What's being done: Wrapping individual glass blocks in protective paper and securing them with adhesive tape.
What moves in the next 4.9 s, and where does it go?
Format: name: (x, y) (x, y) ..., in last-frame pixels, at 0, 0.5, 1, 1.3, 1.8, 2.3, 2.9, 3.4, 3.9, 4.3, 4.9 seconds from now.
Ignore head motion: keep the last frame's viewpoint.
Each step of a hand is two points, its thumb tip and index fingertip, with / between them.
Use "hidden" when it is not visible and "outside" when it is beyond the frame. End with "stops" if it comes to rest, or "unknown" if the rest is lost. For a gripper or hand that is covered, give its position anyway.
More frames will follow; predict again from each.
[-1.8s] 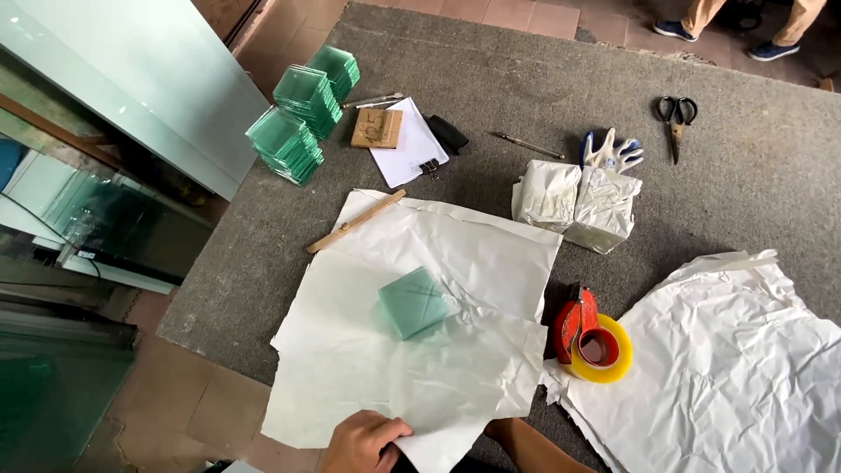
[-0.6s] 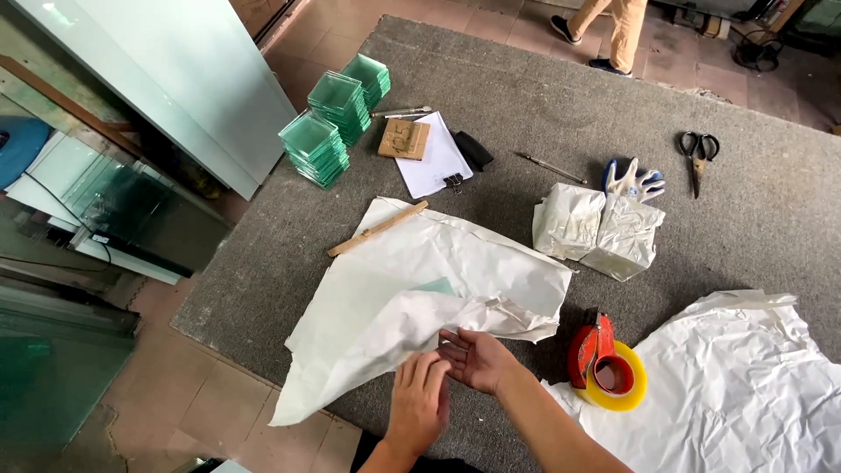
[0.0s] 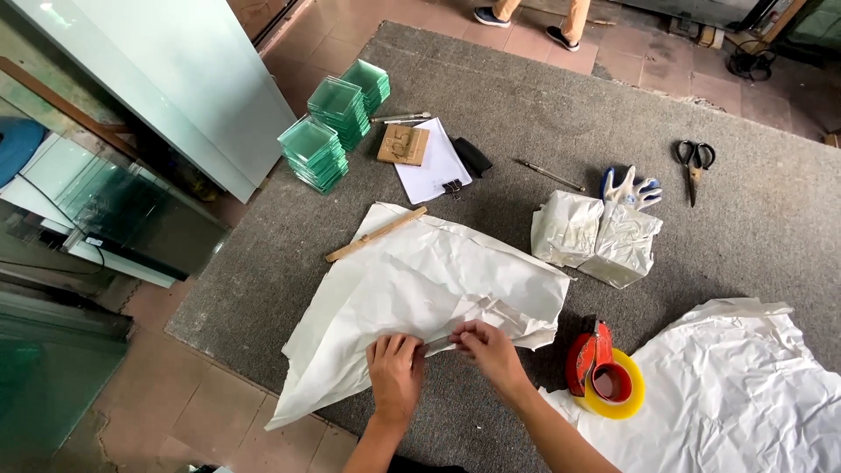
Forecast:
white wrapping paper sheet: (414, 300) (423, 300) (433, 294) (437, 296) (436, 290) (440, 285) (421, 276) (415, 279) (412, 294) (413, 311) (426, 324)
wooden stick: (376, 234) (376, 234) (376, 234) (376, 234) (376, 234) (376, 234) (390, 230) (499, 169) stops
left hand: (425, 343)/(422, 346) (429, 336)/(421, 326) (430, 335)/(443, 285) (428, 342)/(443, 281) (429, 338)/(446, 278) (430, 337)/(446, 275) (424, 334)/(440, 271) (426, 328)/(434, 283) (430, 333)/(426, 287) (430, 339)/(407, 309) (416, 347)/(430, 336)
right hand: (463, 335)/(452, 335) (436, 343)/(434, 300) (520, 303)/(543, 287) (553, 341)/(548, 333) (479, 322)/(478, 310) (550, 304)/(581, 289) (408, 221)/(395, 217) (402, 215)/(409, 192) (417, 227)/(404, 227) (446, 302)/(429, 297) (472, 350)/(450, 342)

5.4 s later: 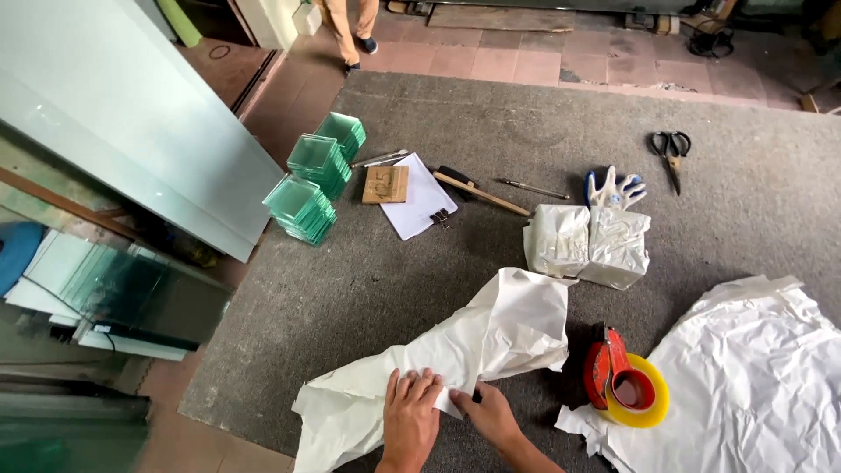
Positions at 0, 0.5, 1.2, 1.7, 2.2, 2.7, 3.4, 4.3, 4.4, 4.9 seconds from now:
white wrapping paper sheet: (436, 365) (457, 356) (469, 352) (483, 341) (457, 348) (462, 351) (452, 352) (440, 358) (437, 361) (466, 351)
left hand: (433, 407)/(440, 377) (443, 382)/(424, 328) (446, 388)/(436, 327) (440, 385)/(458, 312) (443, 358)/(457, 335) (445, 359)/(466, 338) (444, 358)/(478, 321) (444, 363)/(447, 295) (446, 359)/(443, 321) (448, 350)/(448, 304)
right hand: (452, 392)/(452, 397) (451, 399)/(452, 398) (510, 283)/(512, 296) (490, 346)/(522, 375) (452, 351)/(471, 334) (468, 340)/(466, 343) (516, 311)/(486, 315) (490, 316)/(457, 327) (484, 323)/(455, 331) (508, 395)/(472, 375)

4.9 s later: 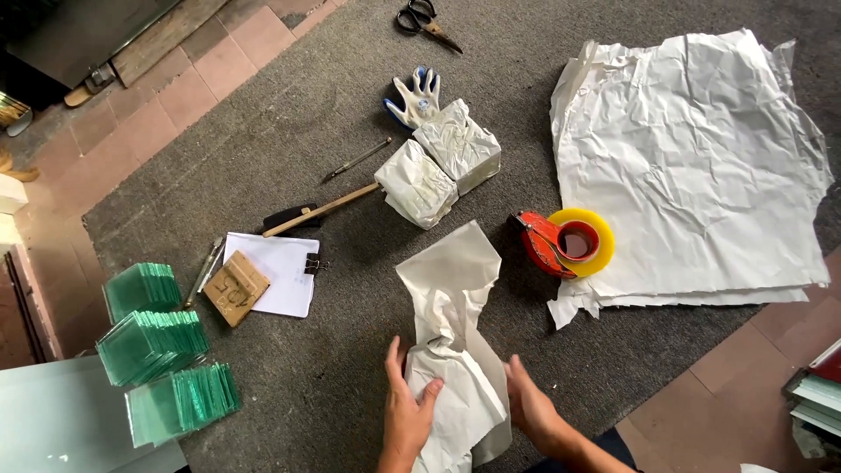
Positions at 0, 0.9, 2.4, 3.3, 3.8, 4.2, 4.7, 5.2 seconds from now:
white wrapping paper sheet: (452, 361) (454, 354) (443, 370) (444, 373) (444, 360) (433, 385) (415, 414) (423, 420)
left hand: (439, 379)/(398, 341) (454, 401)/(453, 349) (468, 364)/(437, 359) (476, 409)/(438, 355) (474, 407)/(441, 357) (474, 404)/(444, 356) (479, 430)/(436, 392) outside/(422, 465)
right hand: (515, 355)/(476, 365) (473, 363)/(468, 345) (473, 381)/(482, 397) (470, 401)/(472, 398) (471, 308)/(452, 295) (433, 310)/(410, 345) (431, 446)/(407, 351) (440, 449)/(396, 376)

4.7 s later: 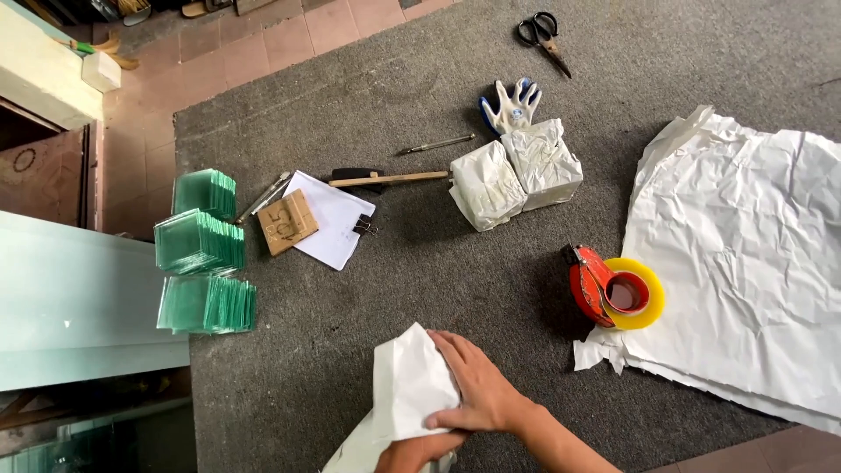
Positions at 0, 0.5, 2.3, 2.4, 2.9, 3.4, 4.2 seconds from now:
white wrapping paper sheet: (414, 394) (415, 405) (444, 377) (427, 399) (477, 362) (470, 376) (463, 392)
left hand: (466, 433)/(435, 384) outside/(394, 448) (450, 398)/(440, 402) (446, 404)/(429, 405) (447, 401)/(398, 391) (447, 401)/(446, 381) (448, 398)/(454, 385)
right hand: (425, 426)/(429, 333) (424, 437)/(415, 350) (434, 299)/(421, 335) (427, 304)/(418, 339) (552, 420)/(524, 422) (469, 413)/(490, 358) (467, 383)/(469, 385)

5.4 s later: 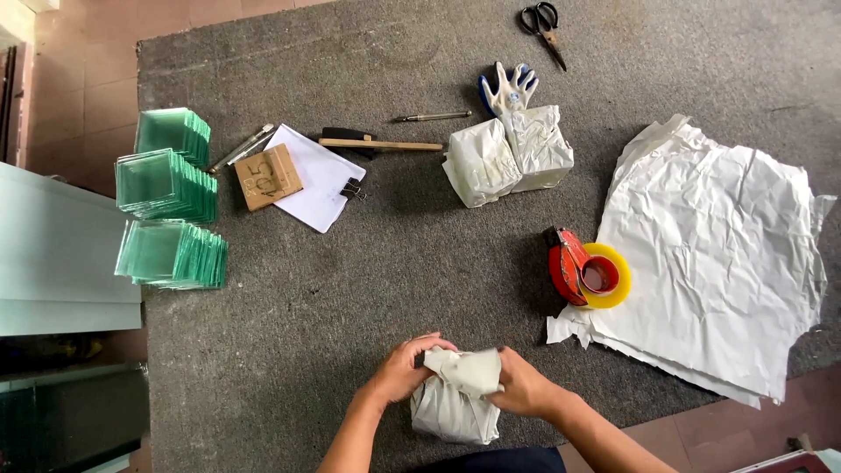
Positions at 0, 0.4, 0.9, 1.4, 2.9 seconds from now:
white wrapping paper sheet: (456, 394) (459, 401) (459, 400) (458, 392) (454, 413)
red tape dispenser with yellow tape roll: (587, 271) (587, 271) (587, 271) (587, 265) outside
left hand: (440, 370)/(454, 349) (422, 381)/(454, 377) (451, 426)/(444, 413) (448, 423)/(438, 422) (446, 430)/(441, 378)
right hand: (480, 393)/(455, 362) (462, 458)/(452, 424) (482, 468)/(474, 456) (559, 288)/(583, 276) outside

